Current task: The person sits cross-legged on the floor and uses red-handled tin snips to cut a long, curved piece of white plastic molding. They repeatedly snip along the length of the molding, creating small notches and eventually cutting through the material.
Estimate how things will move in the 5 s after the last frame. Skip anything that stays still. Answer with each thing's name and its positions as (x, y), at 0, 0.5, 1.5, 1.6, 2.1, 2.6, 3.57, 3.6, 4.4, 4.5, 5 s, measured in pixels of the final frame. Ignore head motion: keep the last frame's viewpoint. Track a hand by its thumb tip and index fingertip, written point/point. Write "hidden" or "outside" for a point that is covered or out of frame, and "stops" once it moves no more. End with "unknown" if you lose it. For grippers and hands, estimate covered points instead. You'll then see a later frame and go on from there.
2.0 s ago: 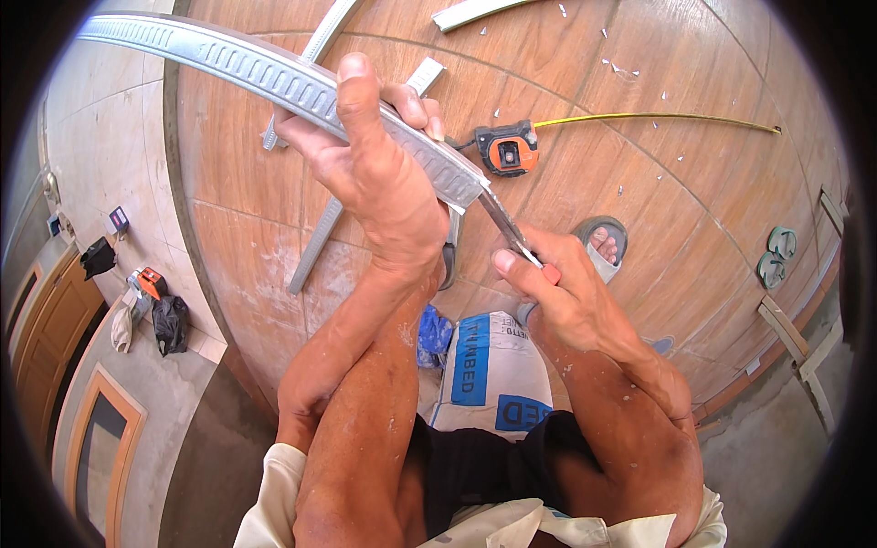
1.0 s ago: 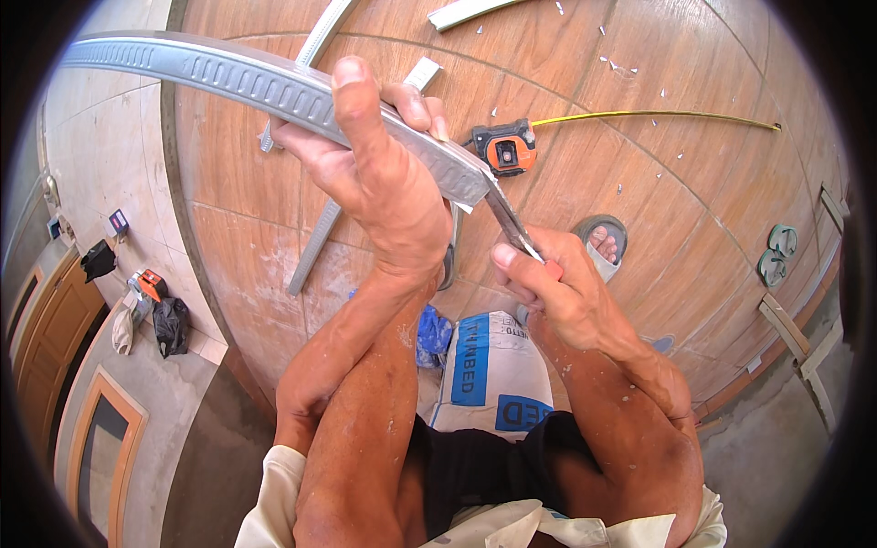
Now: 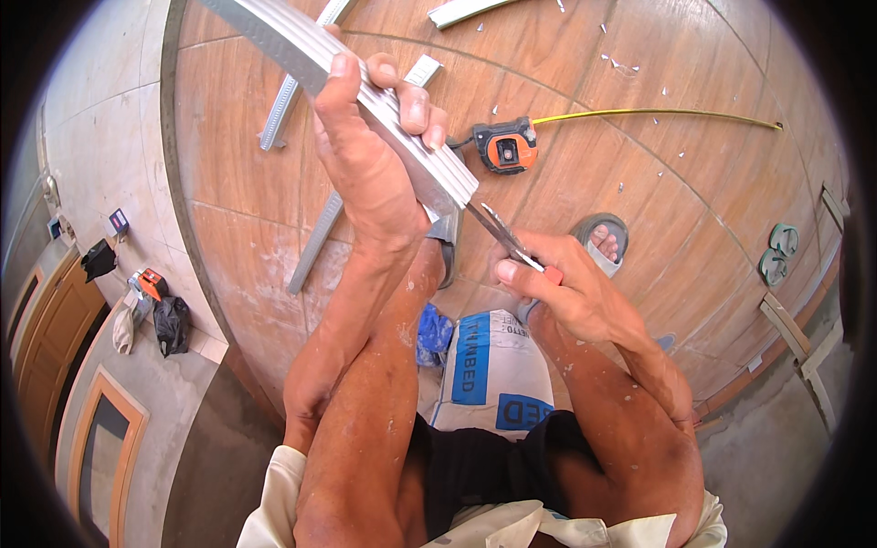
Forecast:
long silver metal channel: (318, 60) (341, 50) (352, 58) (367, 61) (378, 63) (364, 69) (346, 68) (347, 67) (346, 67) (342, 66) (289, 86)
left hand: (338, 63)/(342, 38) (367, 67)/(379, 46) (346, 73)/(386, 53) (349, 74)/(395, 53) (325, 66)/(391, 36) (316, 65)/(373, 33) (302, 78)/(370, 32) (301, 77)/(369, 33) (292, 77)/(372, 29) (290, 75)/(363, 32) (321, 56)/(333, 73)

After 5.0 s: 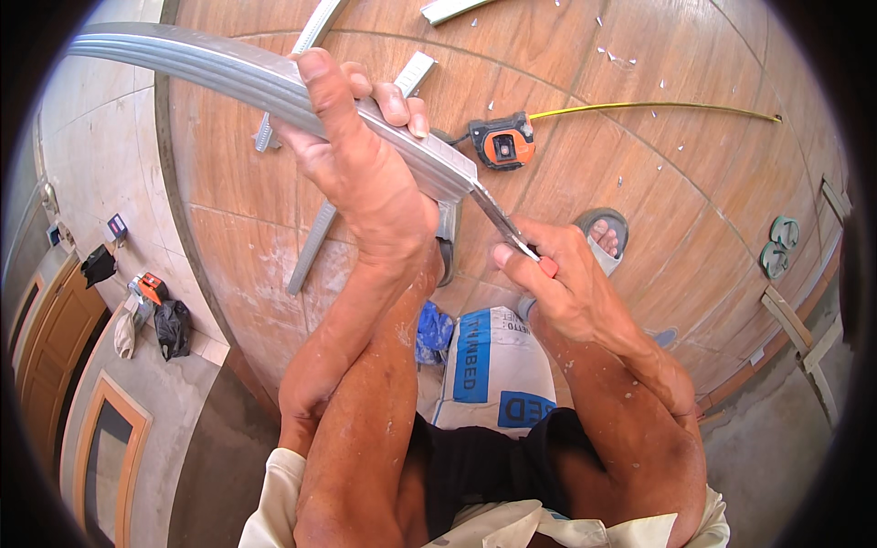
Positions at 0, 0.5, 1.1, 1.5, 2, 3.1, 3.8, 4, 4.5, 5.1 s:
long silver metal channel: (281, 86) (278, 90) (278, 91) (274, 99) (274, 80) (365, 43) (363, 44) (372, 43) (314, 75) (324, 78)
red-handled tin snips: (521, 241) (522, 237) (526, 235) (528, 237) (516, 246) (516, 261) (519, 261) (522, 262) (521, 247) (536, 219)
left hand: (311, 54)/(326, 72) (306, 62)/(335, 84) (315, 58)/(330, 78) (313, 59)/(302, 71) (301, 57)/(314, 64) (356, 43)/(378, 22) (377, 46)/(405, 48) (387, 47)/(408, 54) (357, 56)/(339, 54) (361, 55)/(359, 70)
right hand: (502, 253)/(518, 263) (504, 245)/(522, 263) (509, 242)/(527, 258) (511, 245)/(526, 259) (499, 260)/(499, 262) (501, 276)/(514, 282) (505, 276)/(534, 293) (505, 273)/(520, 283) (505, 265)/(512, 255) (522, 232)/(530, 196)

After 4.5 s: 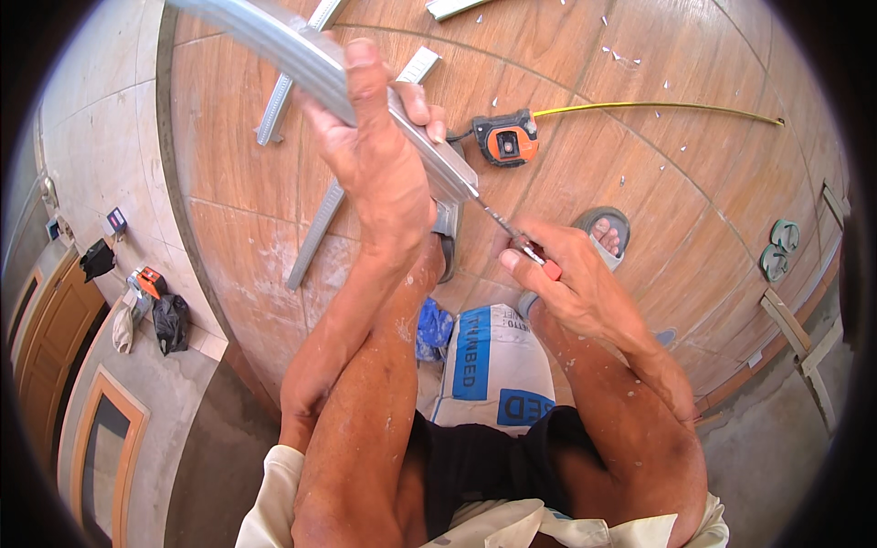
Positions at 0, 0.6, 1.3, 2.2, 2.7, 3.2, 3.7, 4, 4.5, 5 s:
long silver metal channel: (318, 66) (327, 69) (265, 100) (274, 91) (284, 85) (346, 60) (371, 60) (360, 66) (349, 67) (348, 66)
red-handled tin snips: (523, 244) (539, 215) (530, 241) (535, 229) (531, 236) (523, 254) (521, 260) stops
left hand: (362, 46)/(343, 45) (366, 47)/(362, 63) (301, 73)/(301, 69) (317, 60)/(334, 77) (338, 60)/(325, 63) (343, 64)/(389, 50) (336, 67)/(389, 45) (328, 74)/(380, 18) (314, 88)/(363, 21) (313, 85)/(363, 17)
right hand: (508, 261)/(514, 251) (524, 229)/(533, 192) (510, 251)/(543, 261) (504, 237)/(526, 256) (505, 242)/(533, 260) (504, 271)/(510, 277) (498, 272)/(508, 279) (496, 269)/(515, 283) (496, 273)/(521, 289) (493, 271)/(522, 294)

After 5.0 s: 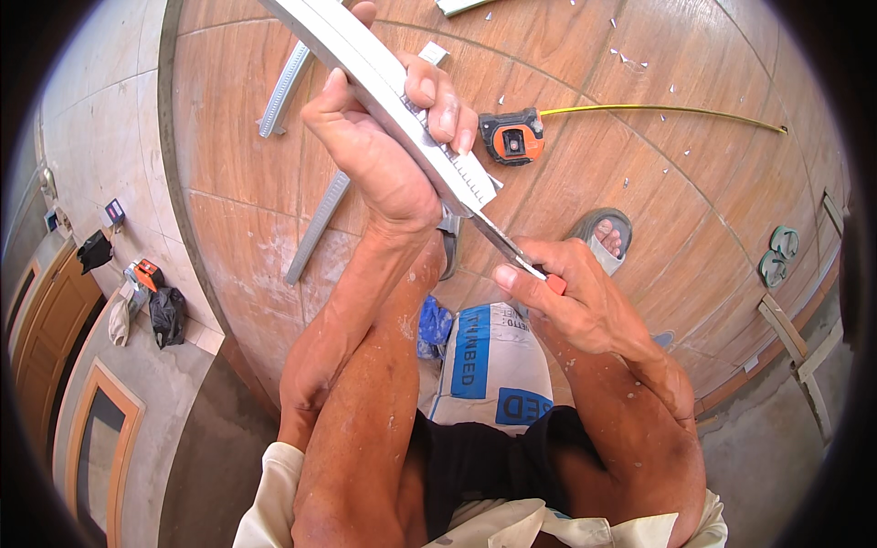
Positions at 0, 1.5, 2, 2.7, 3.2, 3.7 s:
long silver metal channel: (359, 58) (366, 57) (367, 57) (288, 57) (284, 75) (286, 73)
red-handled tin snips: (525, 263) (518, 263) (517, 263) (526, 247) (528, 234) (531, 232)
left hand: (323, 76)/(376, 9) (324, 71)/outside (319, 72)/(385, 6) (309, 62)/(328, 37) (337, 50)/(326, 62) (339, 50)/(312, 55)
right hand: (499, 270)/(526, 293) (495, 274)/(506, 294) (496, 273)/(510, 299) (506, 256)/(513, 261) (505, 237)/(523, 257) (507, 232)/(515, 254)

